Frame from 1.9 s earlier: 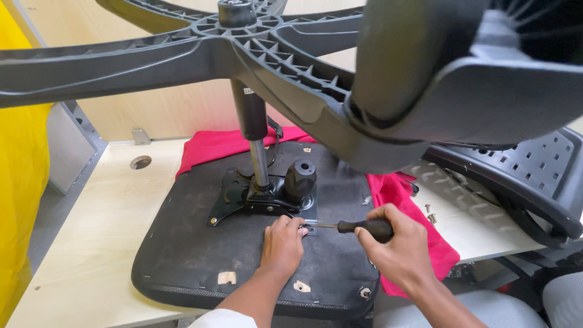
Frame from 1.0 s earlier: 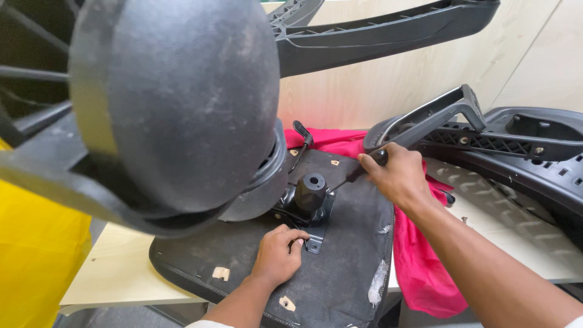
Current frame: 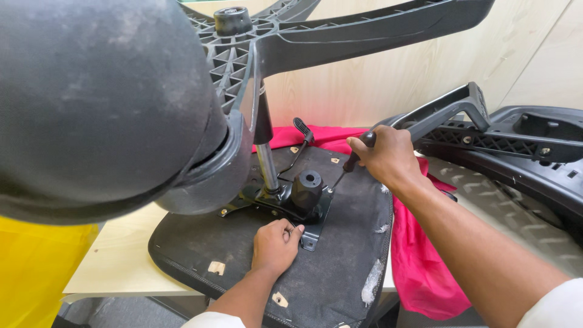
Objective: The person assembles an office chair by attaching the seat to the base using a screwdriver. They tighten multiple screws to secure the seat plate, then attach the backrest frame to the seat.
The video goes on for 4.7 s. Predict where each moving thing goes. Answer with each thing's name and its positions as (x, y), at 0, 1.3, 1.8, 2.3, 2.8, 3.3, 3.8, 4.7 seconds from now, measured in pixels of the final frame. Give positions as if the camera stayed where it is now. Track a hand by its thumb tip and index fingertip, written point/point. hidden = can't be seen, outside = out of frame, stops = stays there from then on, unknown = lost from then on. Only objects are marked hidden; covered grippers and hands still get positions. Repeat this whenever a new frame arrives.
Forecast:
black-handled screwdriver: (352, 161) (332, 156) (335, 153) (331, 151) (331, 152) (333, 149) (332, 151) (352, 161)
left hand: (301, 228)/(291, 237) (294, 222)/(289, 233) stops
right hand: (350, 141)/(362, 150) (324, 139)/(339, 135) (327, 138)/(331, 124) (325, 138)/(323, 116) (328, 142)/(331, 127) (337, 127)/(346, 133) (328, 123)/(337, 125) (356, 139)/(373, 144)

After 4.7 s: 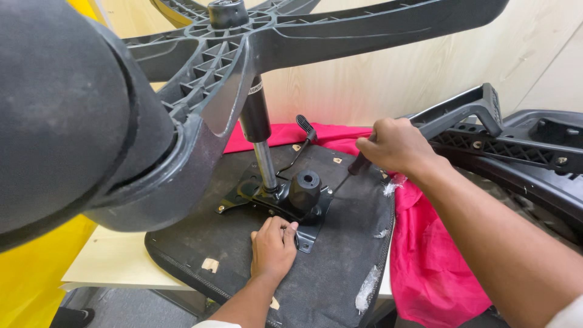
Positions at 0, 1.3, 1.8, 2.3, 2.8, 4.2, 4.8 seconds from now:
black-handled screwdriver: (357, 165) (351, 205) (337, 214) (332, 217) (321, 219) (315, 230) hidden
left hand: (294, 224)/(289, 233) (309, 249)/(310, 244) (308, 250)/(310, 232) (311, 249)/(311, 243) (310, 250)/(309, 243) (319, 249)/(314, 232) (318, 249)/(310, 234)
right hand: (362, 142)/(379, 147) (359, 179)/(372, 176) (341, 194)/(357, 188) (334, 194)/(354, 188) (316, 198)/(326, 191) (316, 213)/(334, 204) (301, 218)/(328, 213)

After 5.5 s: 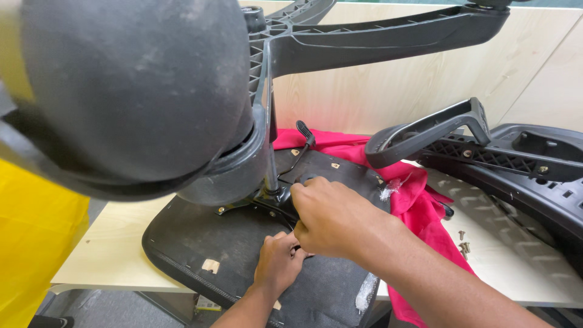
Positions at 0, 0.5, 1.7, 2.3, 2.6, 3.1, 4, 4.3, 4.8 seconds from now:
black-handled screwdriver: hidden hidden hidden (306, 237) (306, 233) (306, 232) (269, 237) (270, 226) (259, 221)
left hand: (309, 249)/(305, 243) (308, 250)/(303, 246) (301, 244)/(300, 243) (312, 252)/(306, 242) (312, 250)/(307, 236) (311, 248)/(304, 241) (297, 245)/(296, 232) (291, 250)/(297, 228) (302, 248)/(302, 246)
right hand: (303, 223)/(312, 208) (299, 224)/(310, 213) (299, 227)/(298, 218) (302, 213)/(305, 207) (297, 200)/(317, 202) (307, 208)/(300, 193) (240, 222)/(259, 240) (241, 229)/(258, 235) (227, 244)/(268, 238)

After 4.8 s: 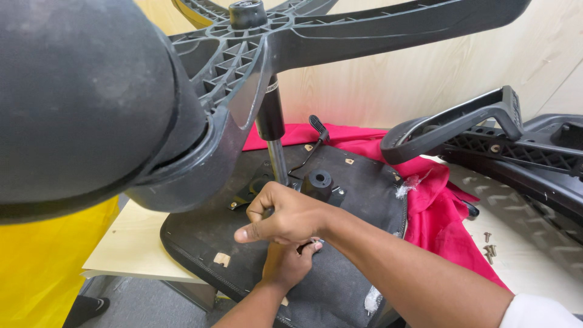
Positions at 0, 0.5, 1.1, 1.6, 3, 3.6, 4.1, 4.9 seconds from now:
black-handled screwdriver: (270, 215) (274, 207) (293, 216) (281, 185) (283, 191) (296, 201) (278, 182) (297, 221)
left hand: (317, 242)/(317, 240) (318, 251)/(315, 235) (317, 237)/(318, 237) (321, 244)/(313, 231) (317, 246)/(309, 228) (321, 236)/(314, 237) (315, 238)/(307, 241) (320, 242)/(314, 241)
right hand: (238, 237)/(279, 232) (252, 184)/(267, 212) (253, 204)/(267, 212) (264, 166)/(269, 192) (265, 169)/(272, 196) (263, 178)/(275, 194) (257, 174)/(267, 199) (242, 191)/(256, 208)

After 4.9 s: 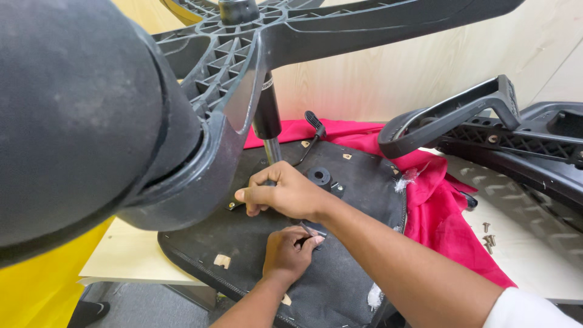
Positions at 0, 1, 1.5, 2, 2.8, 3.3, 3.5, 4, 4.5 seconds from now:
black-handled screwdriver: (296, 220) (274, 176) (304, 196) (303, 200) (301, 199) (286, 172) (290, 169) (297, 202) (294, 205)
left hand: (320, 238)/(313, 238) (319, 239)/(313, 223) (321, 241)/(312, 240) (315, 240)/(312, 236) (317, 233)/(313, 229) (319, 235)/(313, 233) (312, 239)/(311, 234) (320, 232)/(317, 229) (320, 231)/(316, 229)
right hand: (238, 193)/(253, 209) (252, 170)/(264, 188) (268, 152)/(278, 173) (258, 174)/(284, 189) (254, 159)/(282, 180) (257, 153)/(275, 186) (273, 150)/(284, 183) (256, 160)/(270, 181) (237, 187)/(260, 202)

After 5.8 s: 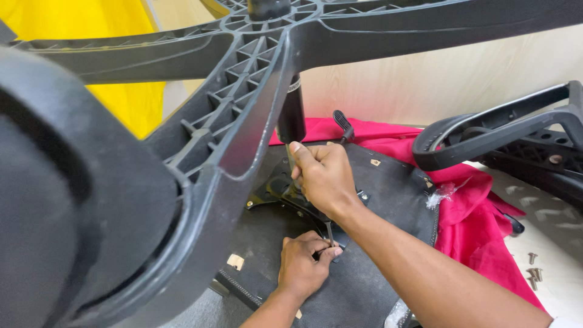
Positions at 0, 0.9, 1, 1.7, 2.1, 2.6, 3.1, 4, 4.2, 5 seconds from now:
black-handled screwdriver: (325, 219) (307, 212) (307, 215) (302, 215) (310, 223) (312, 218) (298, 179) (311, 207) (310, 204) (307, 218)
right hand: (293, 143)/(298, 178) (267, 182)/(281, 206) (262, 180)/(279, 209) (257, 178)/(276, 208) (257, 184)/(278, 202) (274, 171)/(287, 194) (272, 172)/(283, 193) (272, 169)/(287, 185) (269, 176)/(282, 186) (256, 180)/(278, 197)

